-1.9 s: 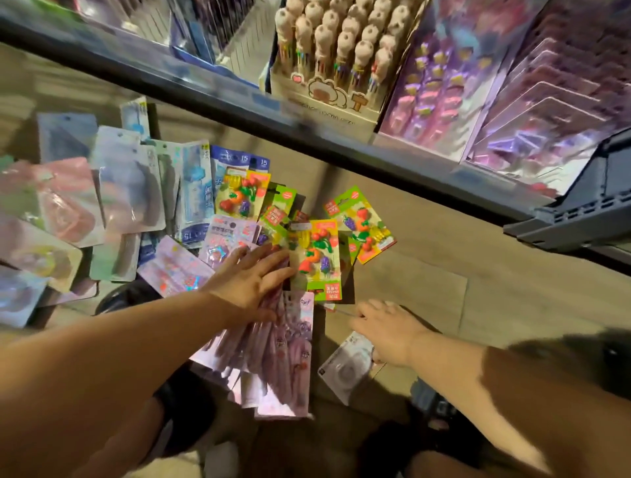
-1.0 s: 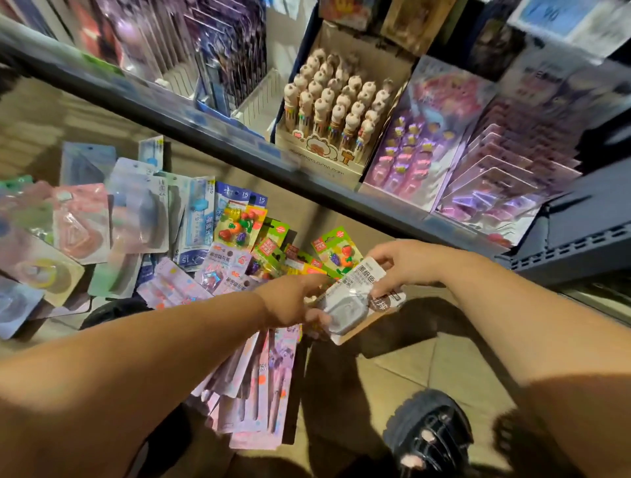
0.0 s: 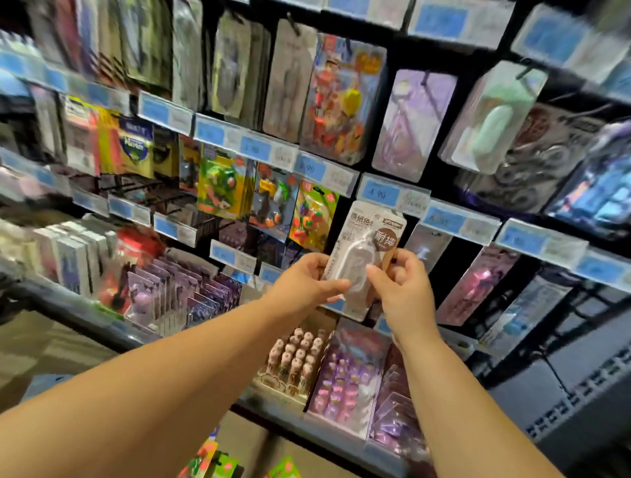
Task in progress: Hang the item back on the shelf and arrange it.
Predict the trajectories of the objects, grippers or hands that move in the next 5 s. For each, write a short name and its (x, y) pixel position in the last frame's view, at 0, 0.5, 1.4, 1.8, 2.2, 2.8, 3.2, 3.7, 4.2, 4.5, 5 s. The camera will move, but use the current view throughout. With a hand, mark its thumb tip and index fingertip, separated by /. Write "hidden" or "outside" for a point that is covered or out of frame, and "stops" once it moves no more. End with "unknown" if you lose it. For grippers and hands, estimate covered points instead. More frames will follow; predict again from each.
white correction tape pack: (363, 254) (366, 245) stops
left hand: (349, 283)/(341, 270) (358, 266)/(345, 254) (356, 259)/(335, 242) (346, 256)/(328, 245) (276, 400)/(268, 393) outside outside outside outside outside/(154, 472) outside
right hand: (368, 264)/(379, 252) (380, 252)/(387, 240) (374, 249)/(383, 232) (369, 259)/(381, 237) (315, 332)/(319, 324) outside outside outside outside outside outside

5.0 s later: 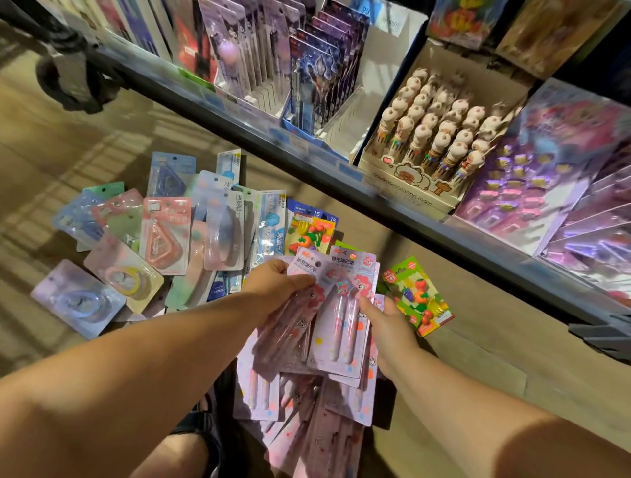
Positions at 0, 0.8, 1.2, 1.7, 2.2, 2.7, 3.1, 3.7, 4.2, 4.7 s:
pink pen pack: hidden hidden hidden (388, 330) (469, 280) outside outside outside hidden hidden
pink pen pack: hidden (305, 320) (312, 322) (333, 290) (370, 185) (523, 40) (622, 106) outside (608, 156) outside
left hand: (313, 277)/(300, 278) (330, 298)/(324, 281) (334, 299)/(331, 283) (350, 268)/(352, 254) (407, 145)/(407, 133) outside outside outside outside outside
right hand: (355, 294)/(354, 294) (345, 297)/(373, 278) (348, 291)/(358, 278) (367, 256)/(367, 254) (425, 130)/(427, 182) outside outside outside unknown

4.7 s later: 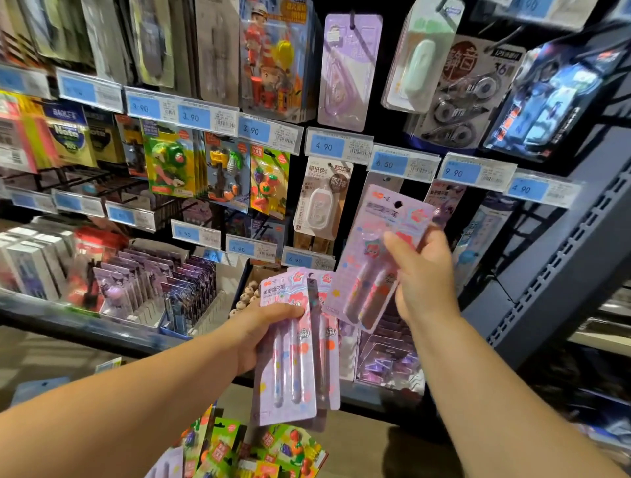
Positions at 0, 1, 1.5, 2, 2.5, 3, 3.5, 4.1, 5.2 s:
pink pen pack: (380, 259) (395, 261) (452, 256) (455, 245) (442, 235) (440, 213) (440, 213) (440, 213) hidden
pink pen pack: (323, 335) (327, 317) (366, 296) (381, 295) (379, 288) (379, 288) (385, 278) (400, 270) (447, 244)
pink pen pack: (287, 348) (284, 340) (323, 317) (344, 320) (346, 313) (351, 313) (357, 314) (359, 312) (349, 303)
left hand: (311, 324)/(303, 313) (302, 305)/(298, 307) (347, 285)/(337, 274) (357, 282)/(354, 278) (359, 276)/(354, 271) (363, 276)/(360, 268) (362, 278)/(360, 273) (368, 281)/(360, 268) (357, 268)/(353, 260)
right hand: (385, 234)/(400, 221) (374, 284)/(402, 256) (441, 266)/(460, 247) (448, 254)/(472, 236) (438, 242)/(460, 235) (386, 267)/(382, 272) (391, 271)/(381, 287) (405, 268)/(405, 257) (450, 255)/(472, 235)

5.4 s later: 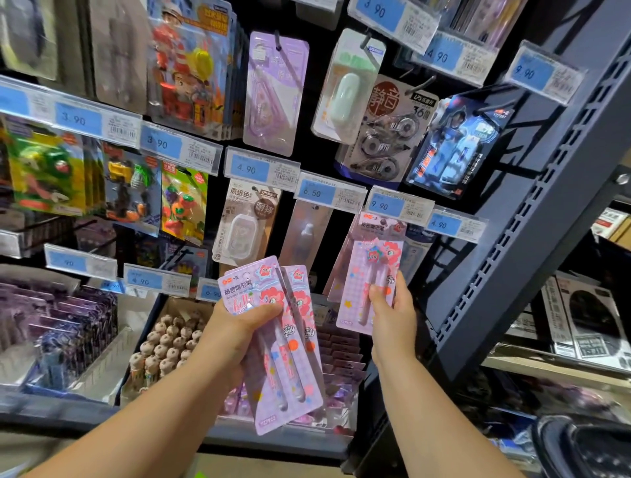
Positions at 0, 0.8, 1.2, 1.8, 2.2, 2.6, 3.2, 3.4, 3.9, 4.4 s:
pink pen pack: (371, 276) (364, 257) (364, 257) hidden hidden hidden hidden hidden hidden hidden
pink pen pack: (304, 325) (318, 312) (326, 316) (372, 298) (377, 283) (373, 279) (365, 272) (368, 268) (366, 260) (366, 260)
pink pen pack: (271, 345) (287, 344) (294, 346) (296, 346) (301, 349) (296, 348) (297, 348) (294, 346) (293, 338) (310, 325)
left hand: (281, 305)/(277, 296) (291, 302)/(294, 292) (297, 302)/(301, 296) (298, 302)/(296, 294) (299, 303)/(301, 296) (295, 303)/(294, 292) (296, 305)/(294, 294) (294, 303)/(294, 294) (293, 294)/(296, 289) (286, 303)/(301, 295)
right hand: (375, 285)/(396, 266) (310, 305)/(299, 304) (313, 326)/(303, 312) (382, 293)/(387, 274) (386, 282)/(395, 263) (383, 276)/(394, 262) (380, 273)/(383, 269) (379, 275)/(384, 277) (299, 327)/(305, 322) (313, 316)/(322, 302)

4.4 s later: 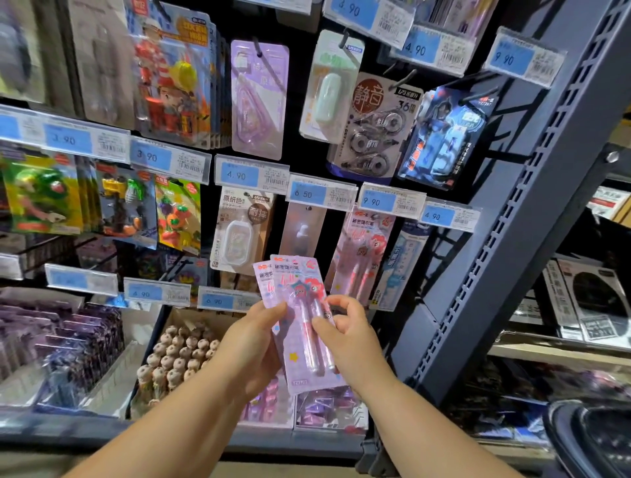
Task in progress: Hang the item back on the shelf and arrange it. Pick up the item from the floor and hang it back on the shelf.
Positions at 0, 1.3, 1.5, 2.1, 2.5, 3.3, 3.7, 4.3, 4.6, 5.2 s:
pink pen pack: (309, 325) (368, 288) (371, 279) (363, 269) (365, 256) (365, 256) (365, 256) hidden hidden hidden
pink pen pack: (271, 301) (284, 316) (284, 314) (282, 311) (289, 310) (307, 306) (329, 294) (368, 278) (368, 272) (363, 265)
left hand: (285, 305)/(299, 297) (287, 313)/(291, 299) (285, 312)/(287, 294) (282, 309)/(284, 294) (292, 307)/(290, 293) (307, 317)/(305, 292) (324, 303)/(319, 288) (348, 278)/(344, 267) (350, 274)/(346, 263) (342, 292)/(335, 287)
right hand: (312, 316)/(321, 301) (371, 304)/(377, 289) (374, 296)/(378, 282) (366, 284)/(370, 274) (360, 290)/(360, 294) (318, 323)/(317, 312) (328, 318)/(339, 295) (372, 297)/(379, 277) (374, 290)/(382, 269) (375, 295)/(389, 293)

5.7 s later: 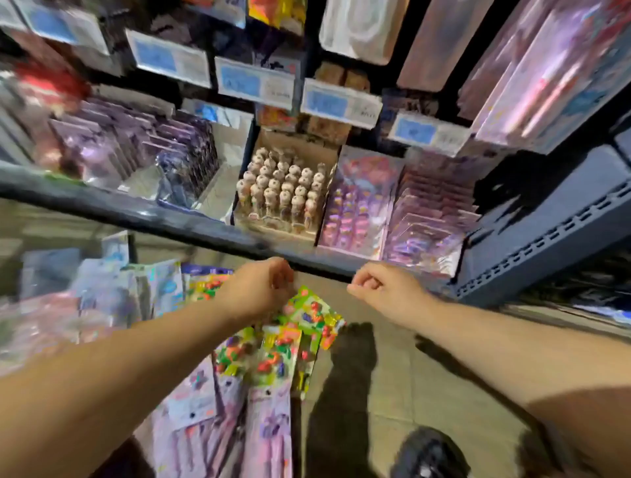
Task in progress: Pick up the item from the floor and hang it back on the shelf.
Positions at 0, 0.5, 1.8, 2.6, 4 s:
stack of pink pen packs with purple pony: (269, 434) (255, 460) (279, 471) (280, 453) (233, 397)
bunch of pink pen packs: (192, 394) (174, 371) (175, 403) (201, 403) (195, 355)
left hand: (297, 292)/(292, 284) (194, 406)/(185, 379) (195, 427)/(186, 417) (198, 440)/(191, 426) (216, 394)/(216, 373)
right hand: (346, 288)/(354, 289) (269, 435)/(293, 435) (273, 470)/(279, 458) (280, 443)/(292, 424) (241, 396)/(252, 374)

